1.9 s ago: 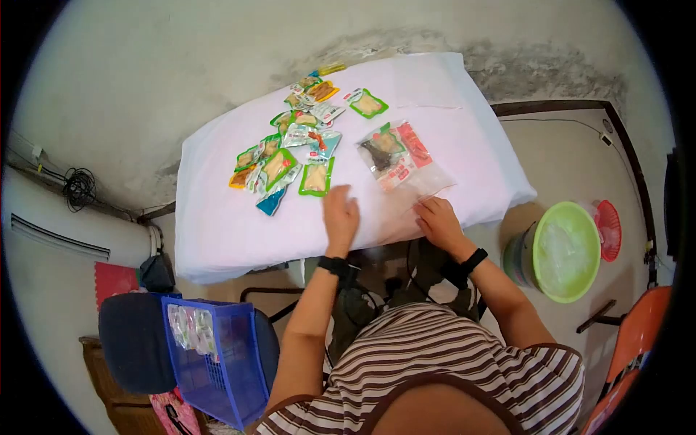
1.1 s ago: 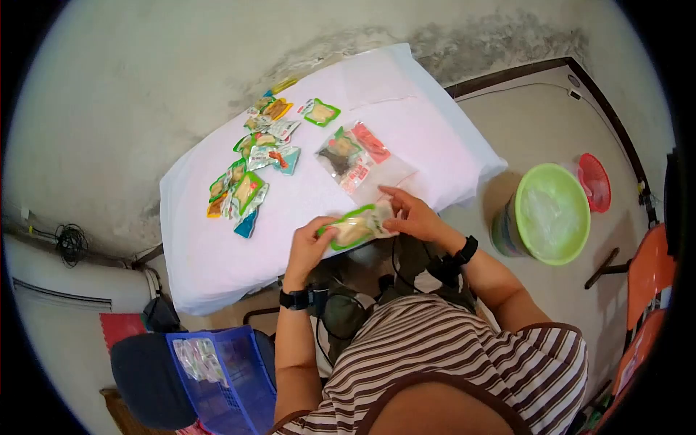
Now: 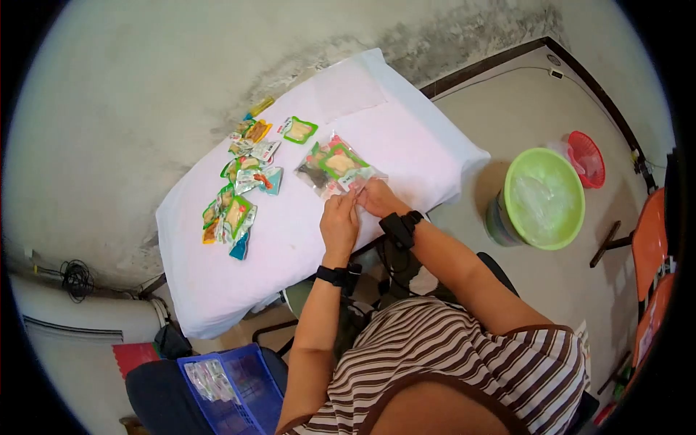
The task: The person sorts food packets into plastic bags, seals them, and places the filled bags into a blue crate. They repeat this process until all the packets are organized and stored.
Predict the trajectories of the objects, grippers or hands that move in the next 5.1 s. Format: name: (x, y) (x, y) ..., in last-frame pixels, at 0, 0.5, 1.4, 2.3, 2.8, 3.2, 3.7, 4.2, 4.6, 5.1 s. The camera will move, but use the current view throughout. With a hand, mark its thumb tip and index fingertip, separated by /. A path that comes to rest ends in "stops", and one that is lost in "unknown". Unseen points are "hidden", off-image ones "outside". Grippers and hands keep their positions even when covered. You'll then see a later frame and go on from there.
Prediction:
green snack packet: (344, 166) (339, 160) (332, 153) (332, 155) (332, 155) (332, 155) (332, 155) hidden hidden hidden
yellow snack packet: (256, 132) (256, 132) (256, 132) (249, 132) (375, 174) (422, 216) (354, 180) (335, 167) (327, 165) (322, 169)
left hand: (353, 201)/(355, 190) (352, 201)/(353, 190) (355, 197)/(357, 187) (239, 140)/(241, 138) (382, 223)/(387, 207) (368, 207)/(357, 185) (357, 201)/(359, 187) (352, 197)/(354, 186) (351, 198)/(351, 188) (351, 210)/(346, 197)
right hand: (352, 185)/(346, 177) (355, 170)/(348, 164) (348, 157)/(345, 165) (383, 188)/(383, 187) (388, 187)/(378, 184) (438, 220)/(430, 218) (365, 185)/(359, 188) (347, 180)/(343, 177) (344, 176)/(343, 175) (353, 201)/(352, 198)

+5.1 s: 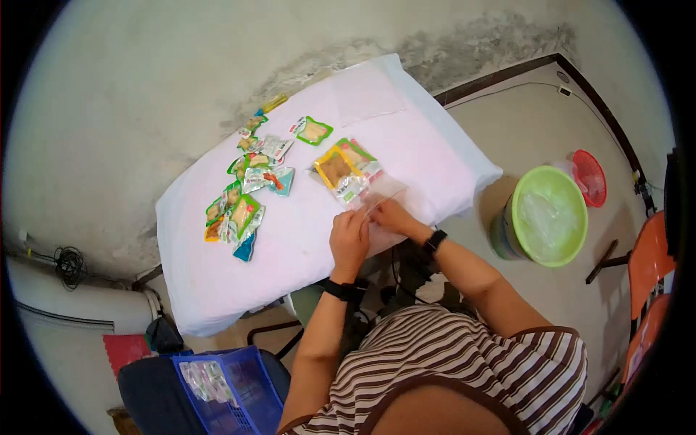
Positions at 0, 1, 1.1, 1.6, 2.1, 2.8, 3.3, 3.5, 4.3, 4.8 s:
clear zip bag of snack packets: (355, 179) (333, 158) (339, 174) (348, 205) (350, 208) (355, 209) (365, 212) (364, 212) (356, 202) (360, 208)
yellow snack packet: (340, 174) hidden hidden hidden hidden hidden hidden hidden (340, 201) (342, 204)
left hand: (367, 218)/(364, 205) (278, 165)/(277, 162) (272, 166)/(271, 163) (283, 199)/(280, 198) (286, 202)/(285, 202) (318, 188)/(305, 171) (367, 170)/(362, 166) (342, 179)/(340, 177) (327, 240)/(328, 235) (333, 230)/(333, 214)
right hand: (367, 209)/(366, 205) (363, 112)/(362, 110) (359, 115)/(360, 113) (374, 152)/(373, 151) (379, 152)/(379, 152) (378, 159)/(378, 159) (375, 163)/(373, 161) (375, 162)/(374, 161) (398, 200)/(397, 201) (389, 189)/(390, 192)

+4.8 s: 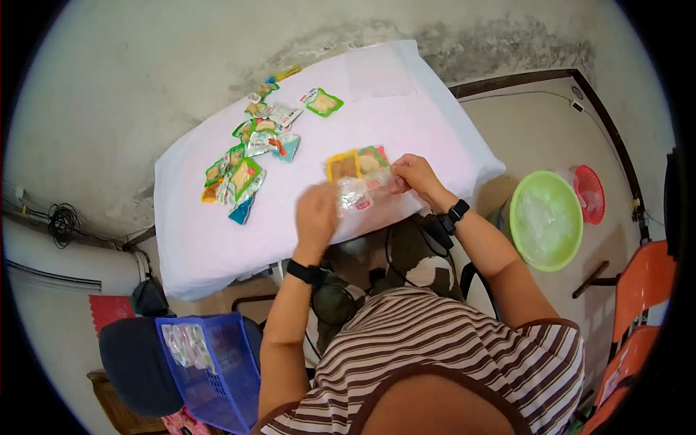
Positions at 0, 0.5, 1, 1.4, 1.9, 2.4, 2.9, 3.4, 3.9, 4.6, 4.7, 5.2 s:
clear zip bag of snack packets: (362, 182) (356, 165) (238, 297) (169, 405) (189, 380) (186, 380) (191, 374) stops
left hand: (333, 198)/(336, 182) (343, 188)/(346, 177) (208, 323)/(205, 313) (173, 407)/(173, 405) (187, 385)/(188, 384) (187, 384)/(186, 385) (140, 363)/(137, 358) (294, 203)/(297, 198) (313, 200)/(315, 194) stops
right hand: (393, 166)/(393, 169) (376, 170)/(371, 152) (219, 281)/(210, 275) (200, 328)/(198, 325) (223, 308)/(224, 307) (242, 292)/(243, 290) (316, 217)/(316, 215) (383, 110)/(383, 101) (397, 87)/(399, 87) (385, 96)/(386, 92) (380, 107)/(384, 96) (541, 231)/(564, 245)

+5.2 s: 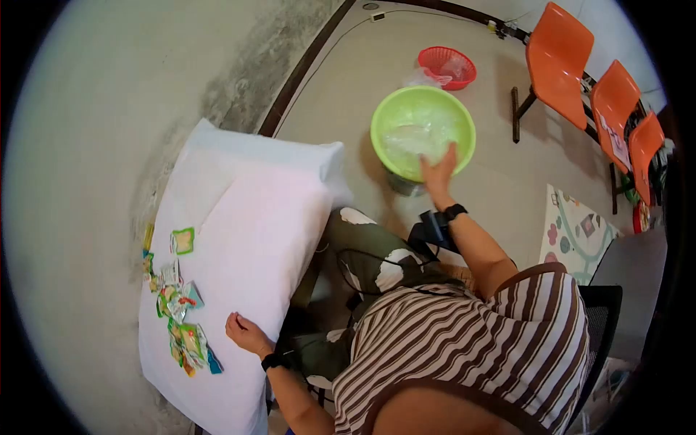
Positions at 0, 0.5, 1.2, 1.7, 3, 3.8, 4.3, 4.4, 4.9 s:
green snack packet: (183, 240) (183, 240) (180, 237) (186, 303) (219, 323) (213, 324) (188, 322) stops
blue and silver snack packet: (214, 362) (214, 362) (214, 362) (214, 362) (214, 362) (214, 362) (214, 362) (213, 394) (193, 375)
green snack packet: (193, 341) (193, 341) (193, 341) (193, 341) (193, 341) (193, 341) (193, 341) (192, 366) (176, 354)
teal and silver snack packet: (188, 298) (188, 298) (188, 298) (188, 298) (188, 298) (188, 298) (171, 339) stops
silver snack packet: (171, 273) (171, 273) (171, 273) (168, 311) (174, 312) stops
green snack packet: (164, 299) (164, 299) (164, 299) (157, 316) stops
small green snack packets: (149, 275) (149, 275) (149, 275) (149, 275) (174, 292) hidden hidden hidden hidden
left hand: (239, 316)/(235, 312) (251, 296)/(241, 291) (190, 236)/(178, 230) (195, 312)/(187, 305) (171, 295)/(169, 287) (233, 333)/(208, 331) (197, 343)/(181, 337) (213, 355)/(190, 359) (189, 350)/(177, 366)
right hand: (419, 153)/(451, 140) (450, 160)/(443, 166) (468, 155)/(486, 158) (251, 224)/(231, 198) (263, 245)/(246, 224) unknown

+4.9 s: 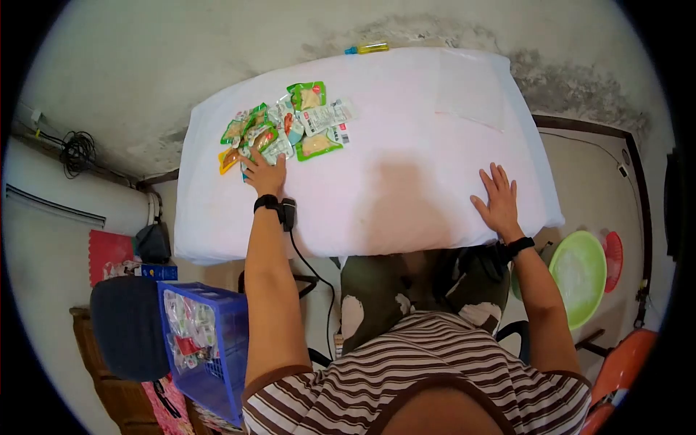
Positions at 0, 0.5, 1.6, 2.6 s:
left hand: (282, 154)/(249, 146) (327, 185)/(304, 170) (317, 258)/(314, 260) (464, 251)/(468, 237)

